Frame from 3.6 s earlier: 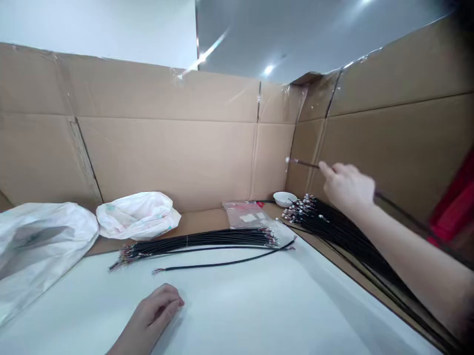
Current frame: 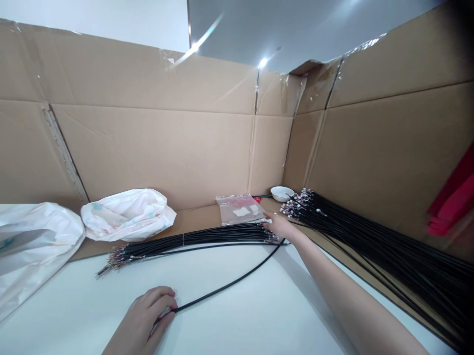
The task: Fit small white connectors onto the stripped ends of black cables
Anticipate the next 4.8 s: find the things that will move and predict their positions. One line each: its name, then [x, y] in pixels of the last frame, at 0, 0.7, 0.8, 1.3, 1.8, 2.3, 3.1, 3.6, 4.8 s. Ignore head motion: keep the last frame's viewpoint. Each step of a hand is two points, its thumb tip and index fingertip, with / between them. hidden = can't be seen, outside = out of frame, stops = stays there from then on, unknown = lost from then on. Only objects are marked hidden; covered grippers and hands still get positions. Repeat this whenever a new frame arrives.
black cable with white connectors: [233, 282] [235, 282] [235, 282] [234, 282] [235, 282] [238, 279] [245, 277] [251, 280] [251, 280]
clear zip bag of connectors: [241, 210] [272, 185] [271, 183] [260, 205] [262, 207] stops
small white connector: hidden hidden hidden hidden hidden [202, 258] [137, 272] hidden hidden
left hand: [173, 312]/[177, 313] [173, 313]/[177, 312] [173, 313]/[177, 312] [173, 312]/[177, 310] [173, 313]/[177, 311] [170, 303]/[180, 291] [135, 270]/[140, 275] [155, 293]/[163, 297] [163, 303]/[170, 305]
right hand: [264, 225]/[261, 214] [284, 194]/[299, 161] [285, 191]/[305, 156] [281, 223]/[272, 210] [279, 221]/[279, 222] [207, 258]/[199, 238] [173, 301]/[167, 310] [180, 276]/[181, 285] [180, 279]/[183, 286]

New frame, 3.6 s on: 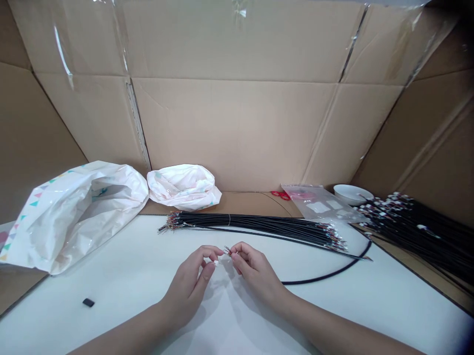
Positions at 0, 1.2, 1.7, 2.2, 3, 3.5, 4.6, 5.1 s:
left hand: [212, 261]/[218, 267] [218, 272]/[224, 276] [219, 272]/[225, 277] [221, 277]/[229, 279] [221, 272]/[226, 276] [221, 260]/[222, 271] [227, 264]/[226, 278] [226, 264]/[224, 279]
right hand: [232, 253]/[231, 260] [233, 255]/[234, 263] [237, 248]/[237, 258] [234, 251]/[235, 260] [231, 261]/[230, 267] [241, 261]/[234, 264] [237, 263]/[233, 271] [234, 257]/[236, 272]

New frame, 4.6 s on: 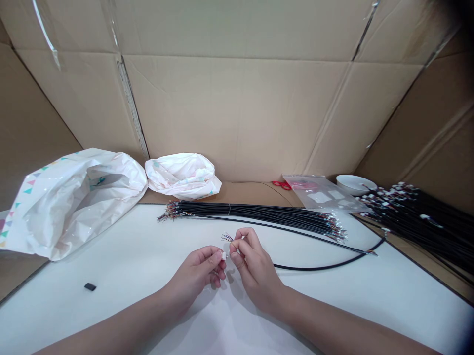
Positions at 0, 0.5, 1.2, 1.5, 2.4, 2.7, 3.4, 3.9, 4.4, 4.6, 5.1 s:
black cable with white connectors: [311, 268] [309, 271] [311, 271] [312, 271] [314, 272] [319, 270] [319, 271] [319, 271] [318, 272] [315, 272] [317, 281]
left hand: [226, 251]/[225, 265] [225, 252]/[223, 266] [224, 250]/[223, 266] [225, 251]/[224, 266] [224, 248]/[224, 265] [219, 247]/[221, 260] [225, 257]/[225, 266] [223, 263]/[229, 266] [218, 248]/[222, 254] [219, 248]/[223, 256] [220, 252]/[224, 259]
right hand: [236, 250]/[232, 258] [234, 245]/[235, 259] [238, 252]/[232, 256] [238, 253]/[232, 256] [233, 253]/[228, 258] [233, 252]/[227, 251] [236, 244]/[229, 246] [235, 245]/[230, 249] [231, 250]/[227, 255] [237, 251]/[231, 255] [238, 254]/[230, 252]

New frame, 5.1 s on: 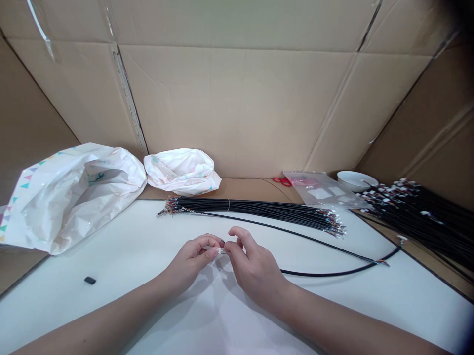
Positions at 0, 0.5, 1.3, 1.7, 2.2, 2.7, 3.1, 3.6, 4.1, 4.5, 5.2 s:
right hand: [237, 249]/[228, 247] [237, 249]/[229, 248] [235, 249]/[229, 250] [234, 250]/[229, 252] [234, 250]/[229, 251] [232, 248]/[230, 252] [233, 250]/[231, 254] [232, 252]/[229, 257] stops

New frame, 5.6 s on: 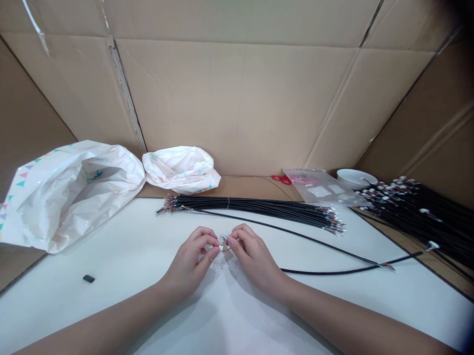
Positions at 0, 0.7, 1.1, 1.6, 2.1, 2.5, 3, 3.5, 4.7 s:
left hand: [219, 245]/[221, 253] [219, 246]/[221, 255] [219, 244]/[221, 253] [216, 238]/[221, 249] [217, 239]/[221, 251] [219, 243]/[219, 258] [221, 247]/[218, 261] [221, 248]/[218, 265] [222, 248]/[222, 262]
right hand: [232, 237]/[229, 248] [233, 235]/[233, 248] [233, 237]/[232, 248] [229, 245]/[222, 243] [231, 247]/[222, 247] [230, 249]/[224, 252] [229, 251]/[224, 254] [227, 251]/[226, 256] [229, 258]/[233, 267]

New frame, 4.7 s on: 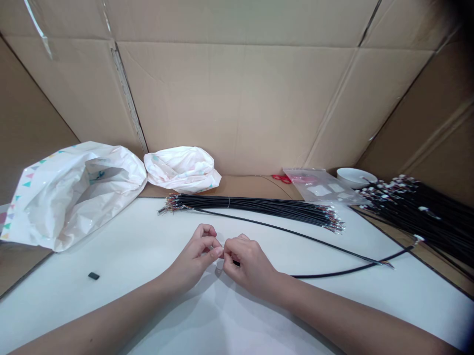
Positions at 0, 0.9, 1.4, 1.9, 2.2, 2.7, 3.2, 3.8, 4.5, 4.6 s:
left hand: [223, 245]/[223, 260] [222, 248]/[220, 265] [224, 248]/[223, 266] [223, 244]/[219, 263] [220, 244]/[226, 258] [221, 242]/[218, 271] [221, 243]/[216, 271] [222, 243]/[212, 269] [213, 242]/[219, 259] [214, 244]/[221, 255]
right hand: [230, 255]/[233, 264] [228, 254]/[234, 265] [229, 255]/[232, 264] [231, 257]/[236, 265] [228, 259]/[226, 269] [228, 259]/[235, 269] [229, 260]/[232, 273] [228, 260]/[230, 273] [226, 244]/[219, 245] [225, 242]/[219, 242]

